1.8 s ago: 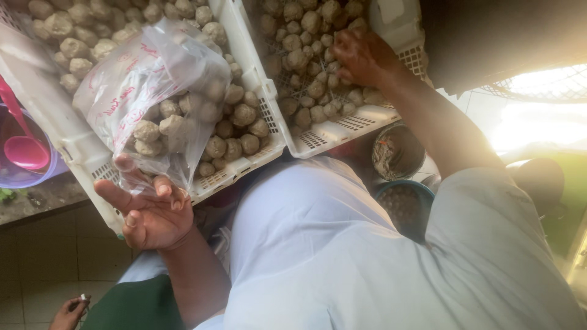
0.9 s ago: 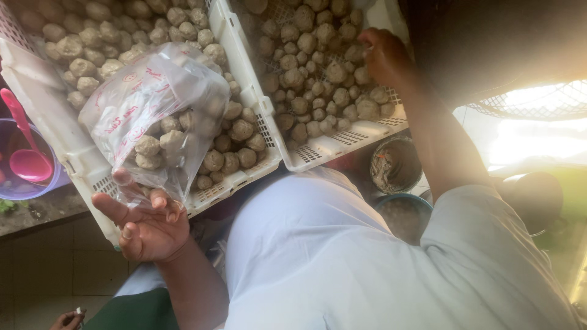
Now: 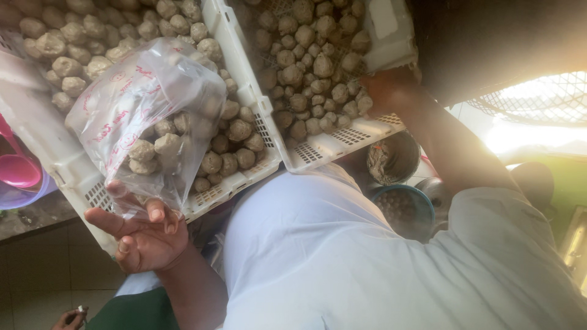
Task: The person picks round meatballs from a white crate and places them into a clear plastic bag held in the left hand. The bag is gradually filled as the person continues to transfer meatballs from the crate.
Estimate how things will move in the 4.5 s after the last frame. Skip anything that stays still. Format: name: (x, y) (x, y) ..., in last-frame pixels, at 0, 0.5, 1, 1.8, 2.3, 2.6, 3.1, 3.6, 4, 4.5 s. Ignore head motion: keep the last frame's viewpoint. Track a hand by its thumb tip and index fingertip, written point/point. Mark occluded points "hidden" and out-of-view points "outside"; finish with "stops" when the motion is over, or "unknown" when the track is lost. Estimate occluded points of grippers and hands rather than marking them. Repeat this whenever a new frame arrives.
clear plastic bag with red print: (150, 119) (149, 118) (148, 127) (146, 133) (148, 123) (143, 128) (144, 124) (146, 132) (147, 127) (151, 125)
left hand: (128, 242)/(86, 212) (133, 239)/(94, 210) (141, 238)/(104, 209) (134, 238)/(84, 214) (118, 245)/(80, 219) (117, 249)/(79, 222) (121, 252)/(76, 220) (126, 253)/(79, 221) (122, 251)/(76, 221) (123, 247)/(77, 216)
right hand: (366, 109)/(362, 81) (375, 82)/(371, 73) (356, 79)/(352, 85) (292, 120)/(288, 113) (266, 39)/(261, 17) (247, 17)/(243, 3) (156, 182)/(133, 149) (310, 58)/(316, 23) outside (341, 19)/(333, 0)

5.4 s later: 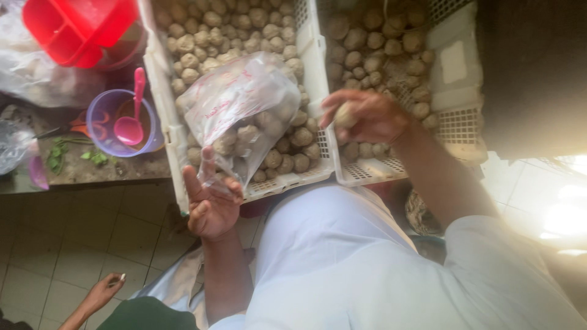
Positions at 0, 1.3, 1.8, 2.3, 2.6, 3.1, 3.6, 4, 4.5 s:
round meatball: hidden hidden hidden hidden hidden hidden hidden (417, 120) (327, 141)
left hand: (205, 205)/(185, 165) (197, 211)/(172, 176) (198, 211)/(170, 177) (199, 211)/(172, 176) (201, 212)/(174, 175) (202, 212)/(176, 176) (201, 210)/(174, 172) stops
right hand: (349, 108)/(322, 109) (398, 90)/(400, 63) (415, 82)/(418, 66) (436, 75)/(434, 70) (438, 124)/(433, 122) (452, 95)/(446, 84) (417, 116)/(417, 105) (433, 115)/(415, 110) (327, 143)/(311, 145)

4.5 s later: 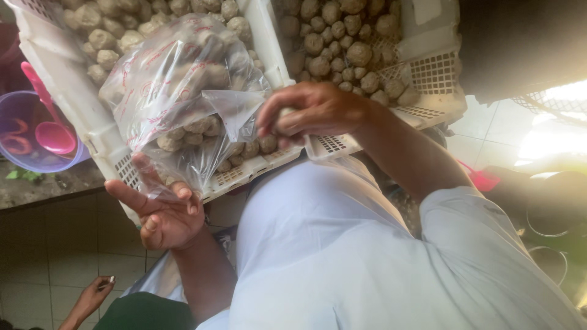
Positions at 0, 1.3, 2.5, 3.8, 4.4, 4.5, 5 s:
clear plastic bag with red print: (183, 101) (191, 102) (194, 99) (184, 104) (183, 105) (184, 107) (179, 117)
round meatball: hidden hidden hidden hidden (330, 55) (338, 69) (337, 83)
left hand: (157, 220)/(107, 181) (151, 227)/(94, 189) (157, 222)/(108, 179) (139, 226)/(91, 189) (149, 225)/(106, 182) stops
right hand: (288, 122)/(270, 126) (366, 100)/(368, 101) (402, 94)/(407, 90) (303, 14)/(298, 13) (342, 66)/(322, 21) (364, 62)/(334, 32) (378, 49)/(344, 47)

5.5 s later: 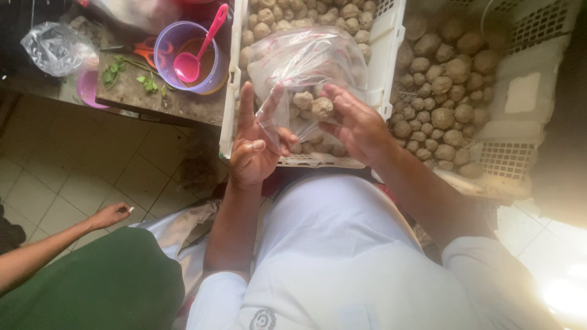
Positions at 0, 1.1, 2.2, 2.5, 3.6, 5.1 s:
clear plastic bag with red print: (307, 82) (309, 88) (317, 90) (317, 88) stops
left hand: (260, 144)/(246, 83) (263, 161)/(248, 98) (248, 159)/(240, 104) (249, 161)/(240, 104) (253, 164)/(244, 105) (253, 160)/(246, 104)
right hand: (340, 100)/(325, 90) (328, 137)/(330, 130) (437, 78)/(431, 64) (403, 126)/(403, 114) (452, 168)/(448, 157) (433, 98)/(436, 85)

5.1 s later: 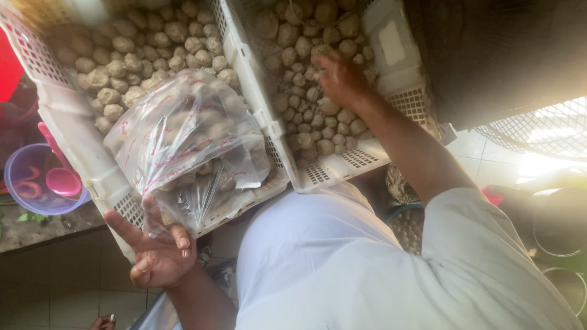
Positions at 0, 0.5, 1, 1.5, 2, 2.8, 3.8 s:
clear plastic bag with red print: (188, 145) (184, 145) (186, 140) (184, 140) (178, 145) (179, 159) (168, 177)
left hand: (148, 263)/(108, 213) (149, 266)/(107, 215) (149, 262)/(109, 210) (149, 261)/(114, 208) (150, 263)/(114, 209) (156, 258)/(126, 209) (231, 190)/(189, 185)
right hand: (317, 83)/(314, 68) (344, 96)/(341, 83) (323, 68)/(322, 51) (318, 14)/outside (343, 92)/(340, 79) (342, 140)/(328, 125) (326, 162)/(322, 144)

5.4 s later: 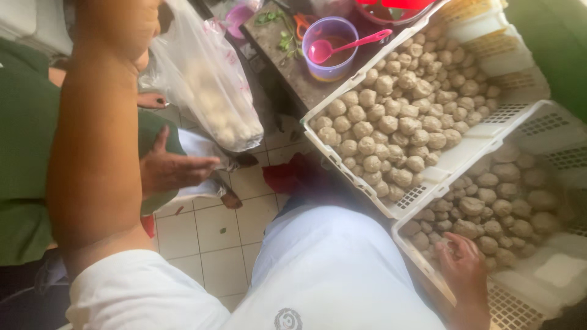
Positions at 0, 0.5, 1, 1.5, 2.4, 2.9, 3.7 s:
clear plastic bag with red print: hidden (188, 125) (234, 205) (234, 205) (234, 205) (234, 205) hidden
pair of round meatballs: hidden hidden hidden hidden (535, 203) (439, 167) hidden
right hand: (439, 246)/(447, 234) (460, 241)/(471, 234) (481, 242)/(500, 228) (469, 195)/(486, 167) (557, 194)/(543, 186) (460, 153)/(437, 144) (553, 191)/(561, 183)

